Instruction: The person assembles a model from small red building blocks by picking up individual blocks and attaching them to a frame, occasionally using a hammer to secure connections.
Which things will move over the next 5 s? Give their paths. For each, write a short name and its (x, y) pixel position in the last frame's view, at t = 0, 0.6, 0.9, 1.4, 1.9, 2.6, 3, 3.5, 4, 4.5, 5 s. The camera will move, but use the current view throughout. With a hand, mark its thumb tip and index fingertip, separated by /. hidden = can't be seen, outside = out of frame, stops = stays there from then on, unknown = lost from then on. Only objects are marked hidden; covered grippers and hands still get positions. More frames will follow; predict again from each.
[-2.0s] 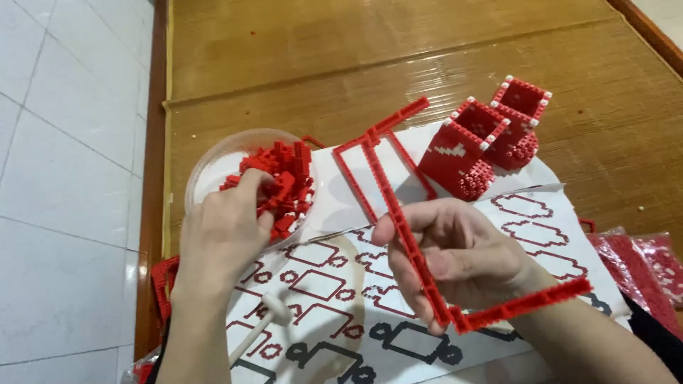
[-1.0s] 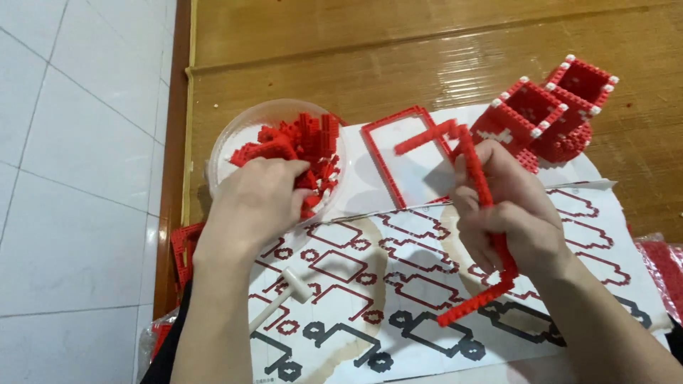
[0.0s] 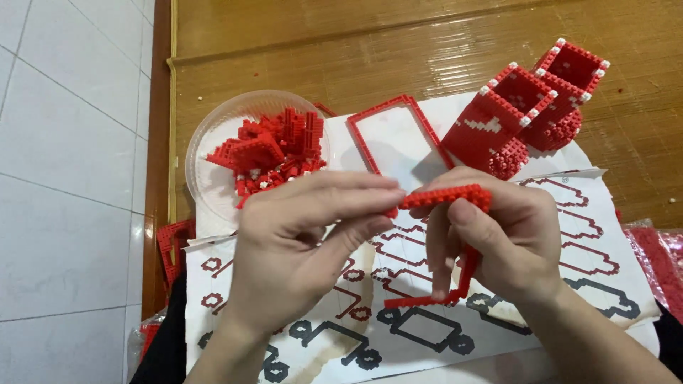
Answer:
open red block frame: (471, 259) (475, 268) (473, 271) (443, 252) (423, 292) (442, 296) (451, 289) (451, 289) (458, 284) (460, 279) (462, 257)
small white hammer: hidden hidden hidden hidden (286, 295) (362, 237) (364, 236) (363, 238) (365, 235) (367, 229) (376, 305)
closed red rectangular frame: (400, 144) (400, 144) (400, 144) (400, 144) (400, 144) (400, 144) (396, 148) (384, 142) stops
small red block: (391, 212) (391, 228) (393, 220) hidden hidden hidden hidden hidden hidden hidden hidden
left hand: (390, 219)/(396, 197) (390, 239)/(393, 210) (391, 229)/(395, 206) (393, 233)/(389, 191) (250, 343)/(265, 330) (348, 267)/(339, 272) (341, 266)/(332, 269) (333, 270)/(329, 270) (342, 262)/(340, 251) (347, 264)/(341, 255) (341, 307)/(343, 305)
right hand: (456, 208)/(417, 197) (459, 220)/(424, 206) (452, 219)/(418, 206) (410, 206)/(411, 191) (396, 236)/(389, 231) (423, 235)/(417, 230) (370, 167)/(418, 164) (339, 144)/(386, 69) (412, 221)/(411, 216) (428, 231)/(419, 225) (436, 235)/(415, 201)

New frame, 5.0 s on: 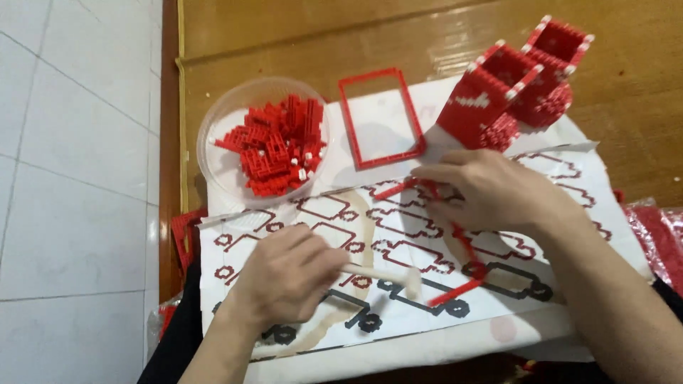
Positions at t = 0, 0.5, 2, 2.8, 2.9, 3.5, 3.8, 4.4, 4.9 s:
open red block frame: (457, 229) (376, 188) (424, 101) (469, 64) (473, 59) (513, 56) (514, 58) (513, 62) (520, 64)
small white hammer: (376, 274) hidden (360, 300) stops
left hand: (341, 269)/(343, 267) (381, 198)/(377, 164) (291, 180)/(293, 180) (302, 156)/(298, 158) (298, 152)/(297, 153) (397, 182)/(400, 157) (397, 190)/(397, 169) stops
right hand: (430, 208)/(410, 178) (391, 192)/(391, 182) (459, 151)/(454, 130) (453, 129)/(450, 128) (450, 131)/(453, 127) (461, 152)/(467, 138) (461, 158)/(471, 140) (457, 161)/(470, 144) (457, 160)/(466, 147)

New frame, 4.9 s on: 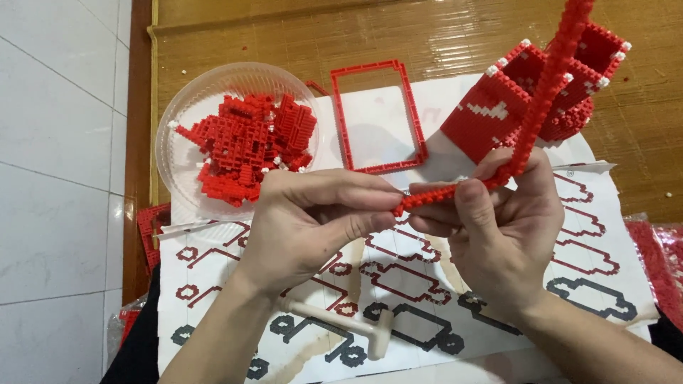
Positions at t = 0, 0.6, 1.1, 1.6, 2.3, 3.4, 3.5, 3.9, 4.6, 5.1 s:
open red block frame: (553, 69) (554, 73) (530, 64) (554, 207) (487, 239) (490, 257) (490, 258) (481, 259) (494, 246) (489, 236)
small red block: (398, 211) (406, 199) (393, 183) hidden hidden hidden hidden hidden hidden hidden
small red block: hidden hidden hidden hidden (280, 149) (383, 208) (384, 209) (387, 197) hidden hidden
left hand: (392, 223)/(393, 198) (396, 211)/(398, 199) (388, 193)/(384, 190) (348, 204)/(368, 197) (273, 155)/(280, 141) (360, 213)/(380, 193) (359, 215)/(382, 195) (377, 206)/(379, 187) (382, 213)/(381, 156) (232, 129)/(248, 116)
right hand: (468, 185)/(479, 168) (468, 184)/(486, 169) (450, 174)/(467, 166) (596, 117)/(534, 97) (459, 175)/(423, 156) (466, 204)/(425, 183) (466, 202)/(426, 184) (457, 203)/(417, 180) (460, 181)/(415, 174) (468, 170)/(438, 190)

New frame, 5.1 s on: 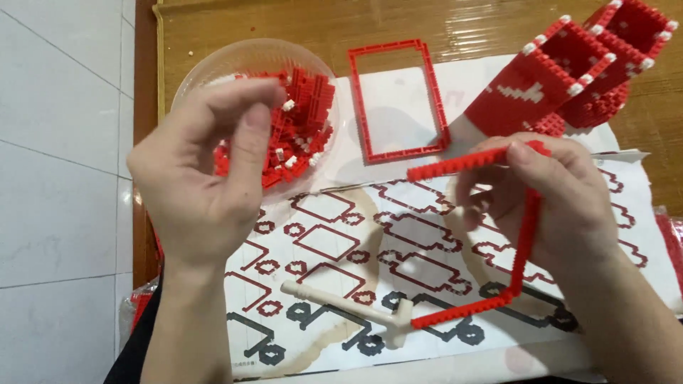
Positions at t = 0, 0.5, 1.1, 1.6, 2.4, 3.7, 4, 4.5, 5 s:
open red block frame: (529, 224) (519, 223) (526, 240) (528, 264) (521, 250) (532, 257) (547, 274) (542, 277) (500, 258)
small red block: hidden hidden hidden (382, 178) (441, 189) (345, 138) (392, 174) (382, 151) (420, 200)
left hand: (259, 104)/(276, 90) (298, 166)/(309, 173) (279, 165)/(296, 162) (338, 173)/(351, 148) (445, 202)/(444, 154) (377, 159)/(370, 117) (410, 163)/(404, 117) (390, 175)/(380, 126) (423, 219)/(410, 145)
right hand: (508, 153)/(473, 175) (446, 219)/(450, 172) (455, 243)/(466, 209) (470, 209)/(467, 206) (465, 180)/(471, 182) (500, 186)/(469, 180) (520, 185)/(501, 173) (507, 181)/(481, 176) (469, 182)/(448, 169)

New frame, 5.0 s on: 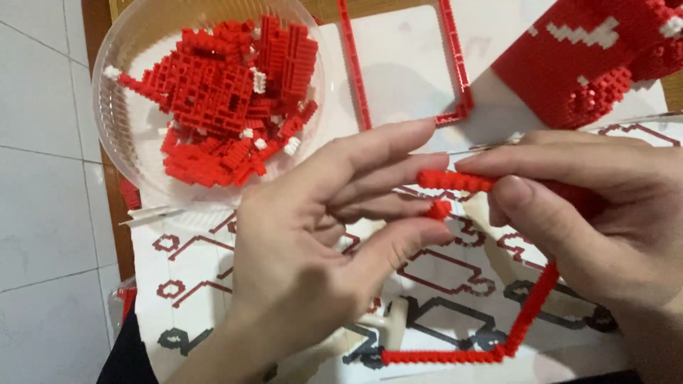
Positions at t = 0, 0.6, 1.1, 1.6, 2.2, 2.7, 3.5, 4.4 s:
open red block frame: (549, 277) (562, 294) (552, 294) (563, 152) (636, 43) outside outside hidden
small red block: (440, 209) (436, 207) (429, 196) hidden hidden hidden hidden hidden
left hand: (443, 236)/(424, 124) (441, 234)/(427, 127) (437, 223)/(432, 143) (388, 178)/(356, 97) (267, 145)/(267, 123) (270, 145)/(263, 137) (283, 97)/(266, 109) (463, 133)/(441, 62)
right hand: (506, 170)/(473, 150) (507, 182)/(481, 158) (507, 177)/(476, 158) (521, 167)/(463, 103) (452, 211)/(459, 124) (481, 176)/(547, 85) (526, 136)/(517, 90) (574, 53)/(571, 34)

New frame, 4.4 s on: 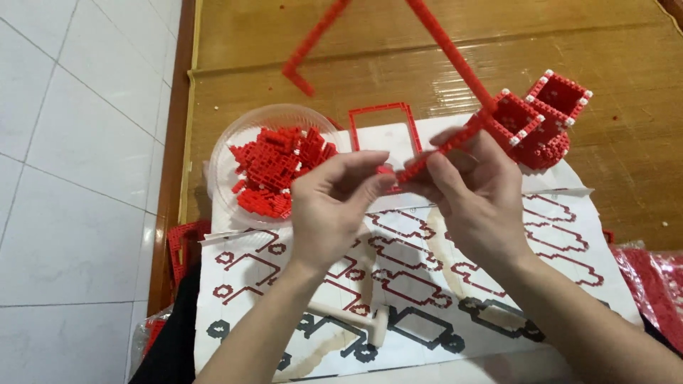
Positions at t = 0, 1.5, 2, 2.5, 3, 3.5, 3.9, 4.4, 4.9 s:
open red block frame: (443, 43) (445, 73) (442, 76) (439, 74) (420, 71) (412, 56) (394, 59) (406, 58) (446, 53)
small red block: (384, 171) (392, 208) (394, 206) (395, 207) hidden hidden hidden hidden hidden
left hand: (392, 179)/(384, 155) (386, 205)/(386, 193) (388, 203)/(388, 190) (388, 203)/(389, 191) (395, 197)/(390, 183) (295, 186)/(312, 188) (303, 194)/(310, 185) (299, 183)/(308, 166) (398, 184)/(394, 166)
right hand: (433, 154)/(433, 147) (428, 185)/(427, 160) (427, 184)/(425, 159) (427, 183)/(425, 158) (422, 176)/(417, 153) (406, 175)/(411, 143) (420, 172)/(420, 135) (423, 171)/(426, 134) (434, 178)/(446, 139)

